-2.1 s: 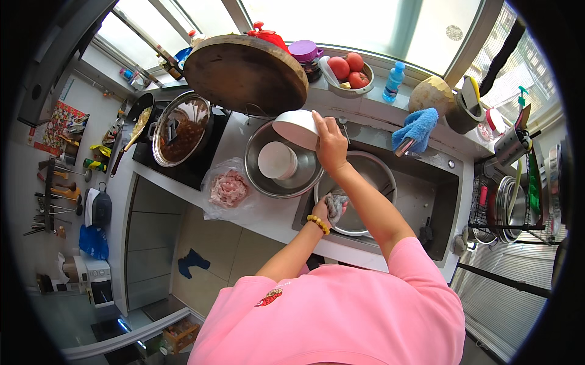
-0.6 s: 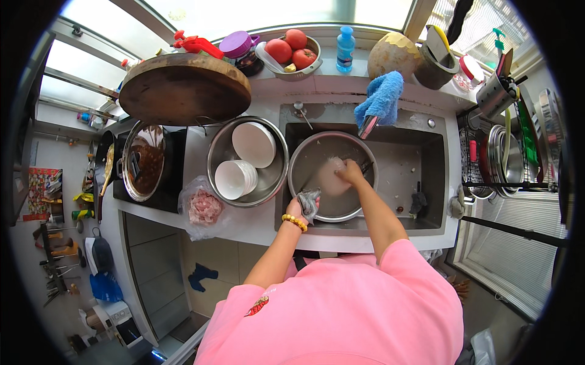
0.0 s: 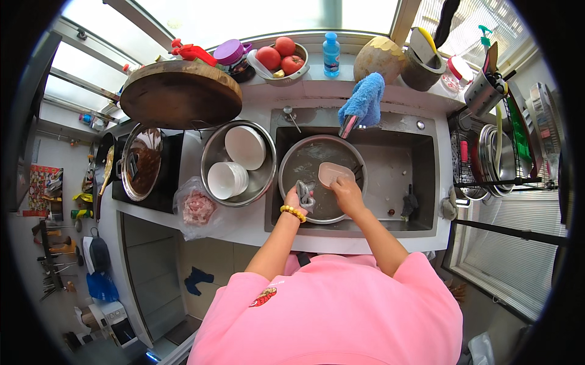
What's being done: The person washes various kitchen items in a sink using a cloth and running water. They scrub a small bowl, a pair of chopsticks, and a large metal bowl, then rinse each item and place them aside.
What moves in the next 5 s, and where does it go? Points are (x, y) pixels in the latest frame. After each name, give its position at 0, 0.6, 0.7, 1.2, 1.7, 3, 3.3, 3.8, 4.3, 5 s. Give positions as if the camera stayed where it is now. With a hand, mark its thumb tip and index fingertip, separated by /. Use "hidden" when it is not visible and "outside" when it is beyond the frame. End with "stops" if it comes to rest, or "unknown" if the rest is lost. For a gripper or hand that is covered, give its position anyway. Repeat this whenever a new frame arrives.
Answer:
pink square dish: (335, 175) (331, 175) (331, 175) (331, 175) (329, 172) (342, 166) (335, 161) (342, 172) (336, 162) (335, 151)
gray dishcloth: (305, 195) (303, 152) (303, 148) (305, 147) (306, 168) (341, 157) (344, 156) (339, 156) (319, 174) (317, 163)
left hand: (297, 182)/(304, 183) (291, 150)/(300, 141) (289, 146)/(297, 137) (295, 135)/(302, 131) (298, 164)/(301, 164) (339, 165)/(339, 143) (352, 170)/(353, 149) (339, 157)/(342, 147) (305, 154)/(315, 157) (302, 147)/(312, 148)
right hand: (336, 193)/(336, 190) (286, 114)/(285, 106) (286, 115)/(286, 110) (287, 116)/(286, 110) (336, 190)/(335, 183) (343, 170)/(344, 158) (346, 169)/(347, 153) (347, 173)/(349, 158) (340, 170)/(347, 155) (339, 165)/(344, 149)

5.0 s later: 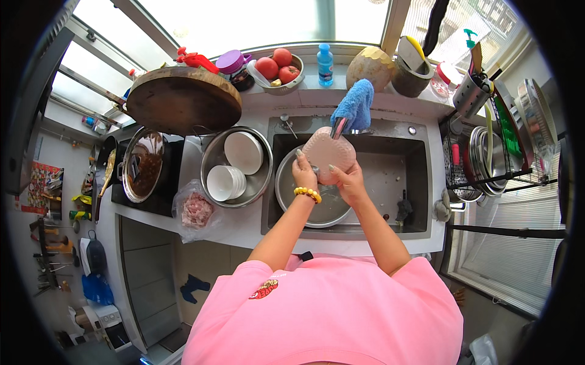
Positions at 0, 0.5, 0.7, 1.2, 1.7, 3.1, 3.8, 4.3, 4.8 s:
pink square dish: (329, 155) (322, 162) (328, 169) (326, 173) (329, 170) (338, 164) (345, 163) (341, 161) (333, 171)
gray dishcloth: (312, 167) hidden hidden hidden (306, 153) (345, 184) (338, 176) (347, 179) (342, 178)
left hand: (298, 152)/(308, 154) (306, 158)/(323, 157) (314, 159)/(325, 162) (308, 168)/(305, 170) (309, 160)/(303, 152) (344, 190)/(342, 190) (336, 186)/(335, 184) (341, 194)/(343, 184) (357, 196)/(358, 176)
right hand: (332, 167)/(338, 153) (328, 178)/(324, 169) (334, 187)/(325, 177) (344, 175)/(341, 162) (345, 168)/(342, 157) (352, 166)/(353, 154) (356, 166)/(359, 152) (358, 168)/(359, 152) (356, 166)/(351, 162)

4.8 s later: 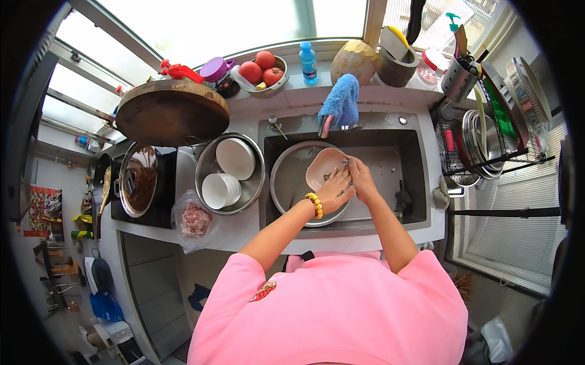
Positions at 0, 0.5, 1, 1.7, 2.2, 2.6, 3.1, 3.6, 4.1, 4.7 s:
pink square dish: (327, 169) (330, 173) (321, 161) (322, 163) (289, 149) (234, 158) stops
gray dishcloth: (336, 175) (321, 152) (327, 184) (307, 169) (304, 199) (298, 208) (287, 214) (280, 216) (297, 193) (307, 155)
bunch of dark chopsticks: hidden hidden hidden hidden (338, 172) (338, 172) (324, 174) (312, 175) (301, 177) (327, 184)
left hand: (353, 192)/(353, 171) (326, 153)/(316, 154) (327, 173)/(329, 171) (313, 165)/(313, 166) (305, 194)/(308, 194) (299, 202)/(297, 198) (286, 207)/(287, 207) (280, 211)/(280, 210) (290, 190)/(295, 186) (303, 149)/(306, 156)
right hand: (350, 161)/(344, 158) (348, 159)/(342, 157) (344, 166)/(340, 152) (341, 157)/(332, 148) (311, 143)/(306, 133) (277, 152)/(282, 140) (318, 181)/(327, 180) (294, 194)/(300, 189) (308, 192)/(310, 184) (331, 194)/(335, 189)

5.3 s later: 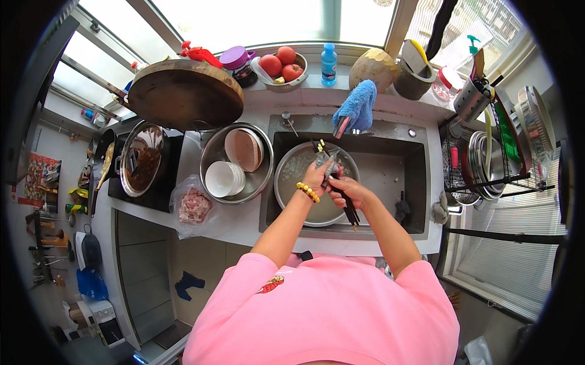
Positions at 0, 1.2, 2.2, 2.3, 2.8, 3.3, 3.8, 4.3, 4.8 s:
gray dishcloth: (328, 167) (327, 165) (325, 189) (326, 189) (335, 189) (304, 159) (316, 155) (306, 137) (323, 158)
bunch of dark chopsticks: (338, 186) (320, 159) (340, 170) (341, 168) (373, 169) (341, 180) (336, 182) (327, 165) (335, 180)
left hand: (330, 157)/(334, 162) (330, 158)/(333, 161) (333, 191)/(331, 196) (334, 189)/(331, 195) (333, 178)/(339, 184) (307, 151)/(312, 157) (323, 150)/(325, 142) (316, 132)/(315, 134) (324, 152)/(332, 153)
right hand: (331, 178)/(330, 187) (346, 178)/(338, 185) (339, 156)/(337, 165) (340, 155)/(338, 164) (390, 155)/(381, 164) (366, 191)/(363, 175) (337, 195)/(338, 199) (334, 190)/(340, 188) (339, 181)/(337, 197)

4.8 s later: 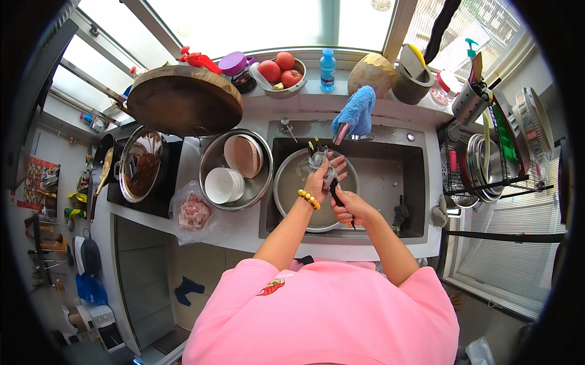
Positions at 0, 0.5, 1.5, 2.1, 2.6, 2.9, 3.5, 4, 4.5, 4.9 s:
gray dishcloth: (321, 164) (317, 168) (304, 199) (275, 193) (278, 205) (287, 207) (337, 171) (330, 210) (326, 210) (322, 210)
bunch of dark chopsticks: (333, 185) (318, 172) (311, 164) (291, 121) (247, 164) (258, 173) stops
left hand: (321, 158)/(330, 159) (323, 162)/(327, 166) (305, 186)/(314, 196) (287, 188)/(293, 195) (301, 205)/(294, 205) (300, 209)/(293, 207) (291, 216)/(278, 208) (289, 219)/(279, 216) stops
right hand: (337, 187)/(336, 203) (351, 184)/(340, 181) (306, 138)/(300, 145) (277, 122)/(279, 130) (237, 169)/(242, 165) (292, 160)/(297, 151) (336, 191)/(335, 178) (323, 222)/(319, 218) (311, 196)/(310, 196) (328, 214)/(326, 209)

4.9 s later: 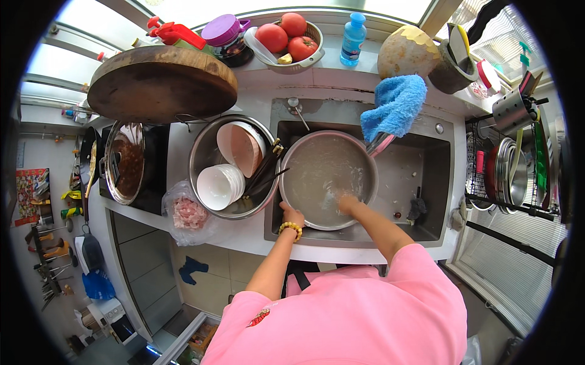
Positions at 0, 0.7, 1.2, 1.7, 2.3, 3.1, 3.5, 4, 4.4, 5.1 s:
gray dishcloth: (333, 196) (348, 150) (309, 218) (335, 138) (370, 196) (403, 198) (392, 188) (410, 197) (408, 197) (417, 195)
large metal basin: (328, 180) (328, 181) (334, 183) (331, 181) (335, 181) (344, 185) (353, 187) (370, 190) (370, 189) (395, 203)
dark rag-wrapped drain stopper: (417, 207) (417, 207) (417, 207) (417, 207) (417, 207) (403, 207) (394, 194) (411, 205) (408, 205) (418, 202)
left hand: (297, 212)/(281, 203) (297, 211)/(281, 204) (293, 195)/(293, 201) (299, 202)/(296, 206) (300, 204)/(295, 204) (298, 206)/(297, 205) (303, 202)/(305, 201) (324, 196)/(324, 199) (339, 192)/(336, 197) (338, 211)/(331, 224)
right hand: (338, 202)/(336, 195) (352, 166)/(351, 162) (316, 219)/(307, 210) (335, 158)/(326, 141) (384, 195)/(384, 189) (399, 203)/(407, 196) (391, 197)/(396, 188) (408, 206)/(415, 197) (405, 206)/(413, 194) (414, 202)/(424, 194)

